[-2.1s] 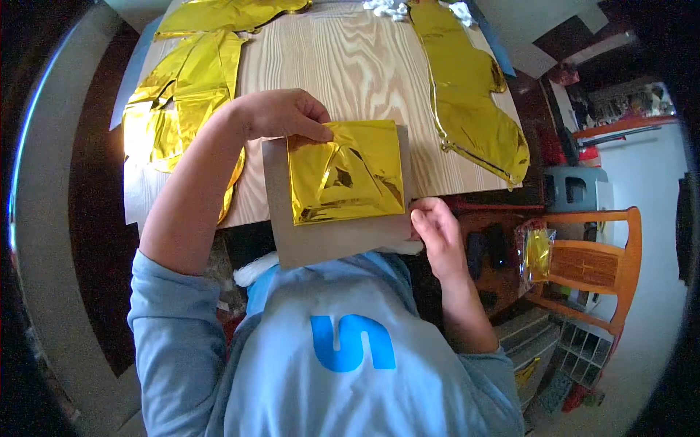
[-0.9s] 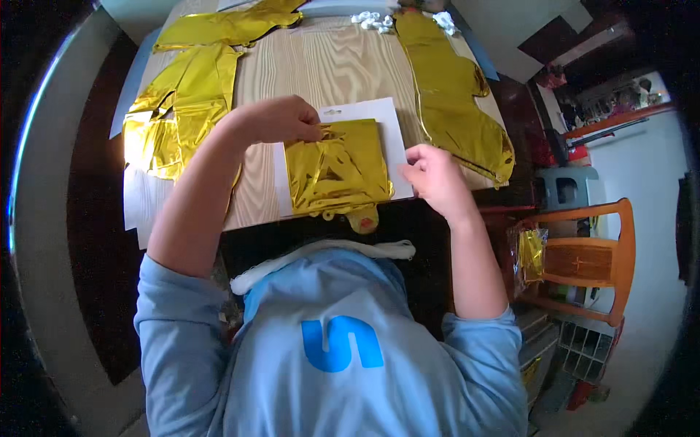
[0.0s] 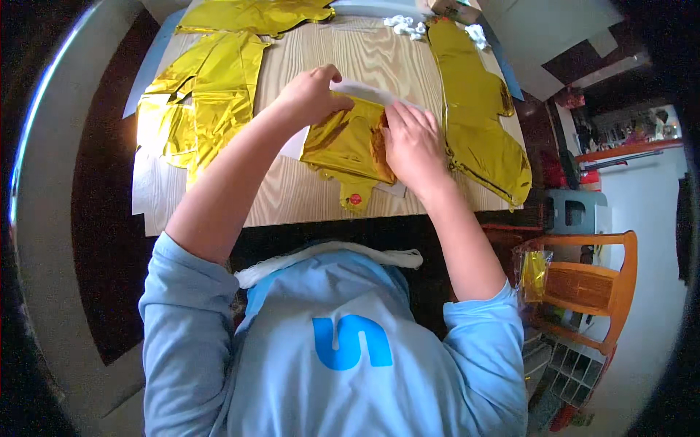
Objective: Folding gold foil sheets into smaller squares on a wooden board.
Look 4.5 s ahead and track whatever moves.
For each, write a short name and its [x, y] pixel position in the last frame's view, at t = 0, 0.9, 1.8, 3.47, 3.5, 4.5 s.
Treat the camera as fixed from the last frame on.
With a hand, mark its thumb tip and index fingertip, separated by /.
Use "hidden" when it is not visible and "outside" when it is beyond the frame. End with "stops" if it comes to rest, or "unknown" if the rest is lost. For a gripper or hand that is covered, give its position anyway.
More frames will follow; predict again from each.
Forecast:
folded gold foil balloon: [348, 140] [362, 170] [357, 164] [361, 163] stops
white cardboard backing card: [348, 137] [368, 172] [365, 166] stops
left hand: [349, 103]/[334, 80] [316, 218]/[320, 184] [332, 164]/[318, 121] [355, 180]/[342, 128] stops
right hand: [387, 127]/[390, 104] [369, 154]/[369, 122] [363, 138]/[358, 107] [395, 119]/[393, 113] [393, 120]/[390, 113] [391, 123]/[387, 123]

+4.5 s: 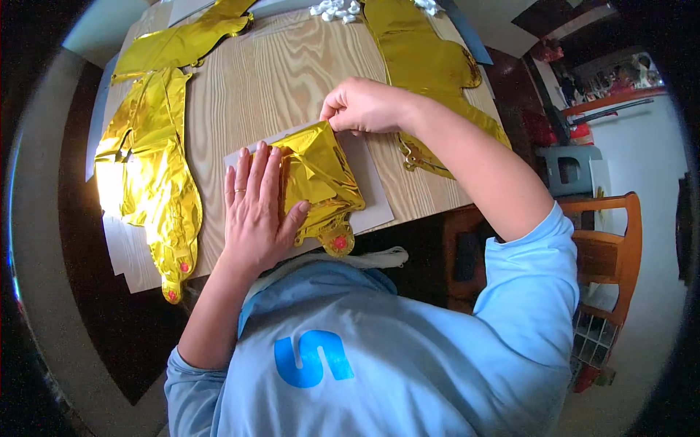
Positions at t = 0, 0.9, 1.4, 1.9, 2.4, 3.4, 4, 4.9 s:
left hand: [302, 202]/[274, 149] [308, 206]/[285, 153] [311, 202]/[292, 146] [329, 197]/[315, 141] [326, 197]/[314, 142] [241, 144]/[243, 131] [263, 154]/[260, 139] [255, 158]/[247, 133]
right hand: [331, 129]/[328, 129] [340, 144]/[340, 151] [341, 148]/[345, 156] [354, 146]/[364, 150] [331, 189]/[331, 135] [315, 190]/[320, 132] stops

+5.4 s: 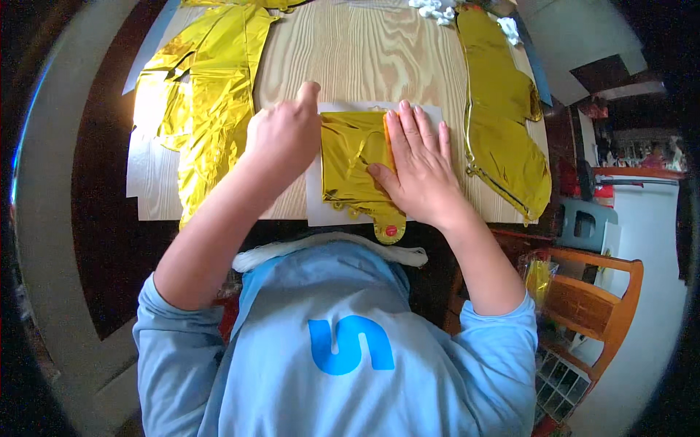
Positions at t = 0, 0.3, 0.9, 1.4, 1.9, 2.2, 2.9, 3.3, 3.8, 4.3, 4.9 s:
left hand: [322, 120]/[315, 97] [390, 171]/[384, 122] [366, 177]/[348, 118] [329, 152]/[321, 105] [343, 121]/[327, 104] [344, 119]/[333, 105] [340, 132]/[331, 102] [325, 134]/[317, 95] [370, 176]/[347, 118] [366, 174]/[348, 117] [416, 174]/[389, 110]
right hand: [374, 167]/[396, 112] [380, 167]/[397, 113] [360, 157]/[376, 104] [366, 161]/[378, 110] [365, 159]/[380, 111] [365, 160]/[380, 112] [367, 162]/[381, 110] [367, 160]/[379, 108] [373, 158]/[386, 107] [373, 154]/[391, 109] [373, 163]/[386, 111]

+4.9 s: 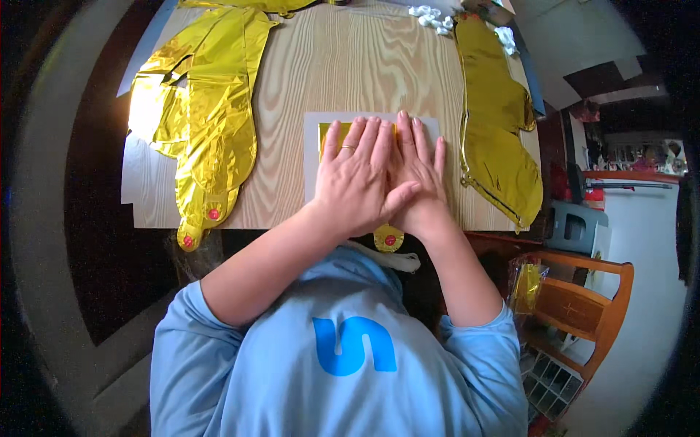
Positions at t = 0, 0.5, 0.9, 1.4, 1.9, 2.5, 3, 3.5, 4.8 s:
small white ribbon coil: hidden hidden hidden hidden hidden hidden [445, 31] [438, 82] [439, 82]
left hand: [413, 185]/[387, 121] [363, 184]/[328, 125] [363, 181]/[355, 129] [350, 202]/[352, 141] [336, 217]/[356, 190] [327, 199]/[342, 174] [325, 205]/[341, 177] [324, 207]/[341, 174] [326, 199]/[339, 173]
right hand: [370, 172]/[383, 121] [369, 168]/[388, 120] [373, 167]/[389, 120] [380, 171]/[397, 122] [379, 170]/[396, 123] [379, 172]/[396, 125] [444, 36]/[449, 38] [442, 91]/[447, 92] [442, 78]/[437, 74]

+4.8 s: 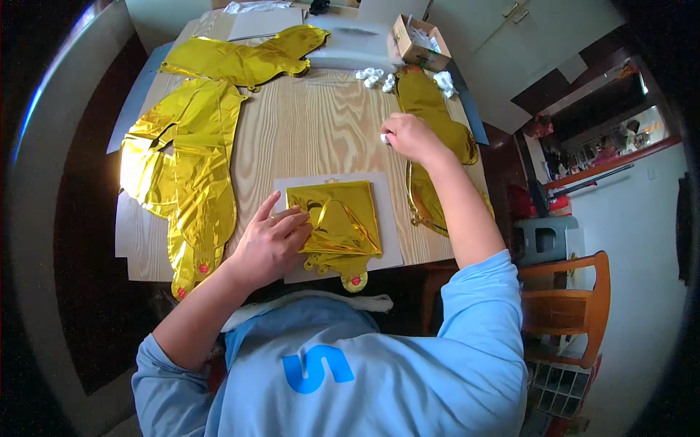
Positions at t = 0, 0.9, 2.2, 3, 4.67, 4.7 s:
left hand: [298, 253]/[307, 229] [292, 205]/[304, 195] [298, 244]/[313, 229] [308, 247]/[310, 190] [297, 188]/[296, 173] [298, 189]/[295, 175]
right hand: [388, 134]/[384, 131] [363, 253]/[367, 224] [376, 211]/[378, 187] [354, 217]/[360, 180] [339, 223]/[344, 183] [339, 224]/[344, 183]

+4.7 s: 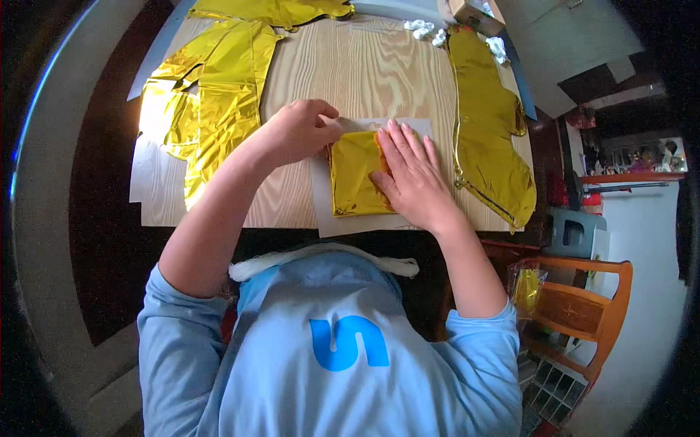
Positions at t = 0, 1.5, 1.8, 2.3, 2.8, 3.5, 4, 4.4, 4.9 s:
folded gold foil balloon: [374, 173] [375, 170] [370, 171] [372, 169] [369, 172] [374, 177] [372, 172] [372, 172] [360, 225]
white cardboard backing card: [375, 176] [372, 170] [372, 170] [372, 170] [372, 170] [372, 170] [372, 170] [372, 170] [358, 220]
clear plastic bag: hidden hidden hidden hidden hidden outside [372, 31] [358, 85] [355, 116]
left hand: [335, 133]/[333, 118] [366, 193]/[352, 134] [366, 193]/[351, 135] [397, 194]/[377, 132] [375, 204]/[347, 143] [375, 215]/[348, 159] [363, 132]/[356, 61] [294, 60]/[323, 24] [309, 105]/[332, 90]
right hand: [376, 175]/[386, 132] [466, 145]/[462, 118] [377, 159]/[393, 122] [367, 174]/[384, 130] [377, 162]/[395, 119] [423, 4]/[427, 8] [394, 19]/[405, 24] [408, 111]/[415, 108] [403, 205]/[413, 177]

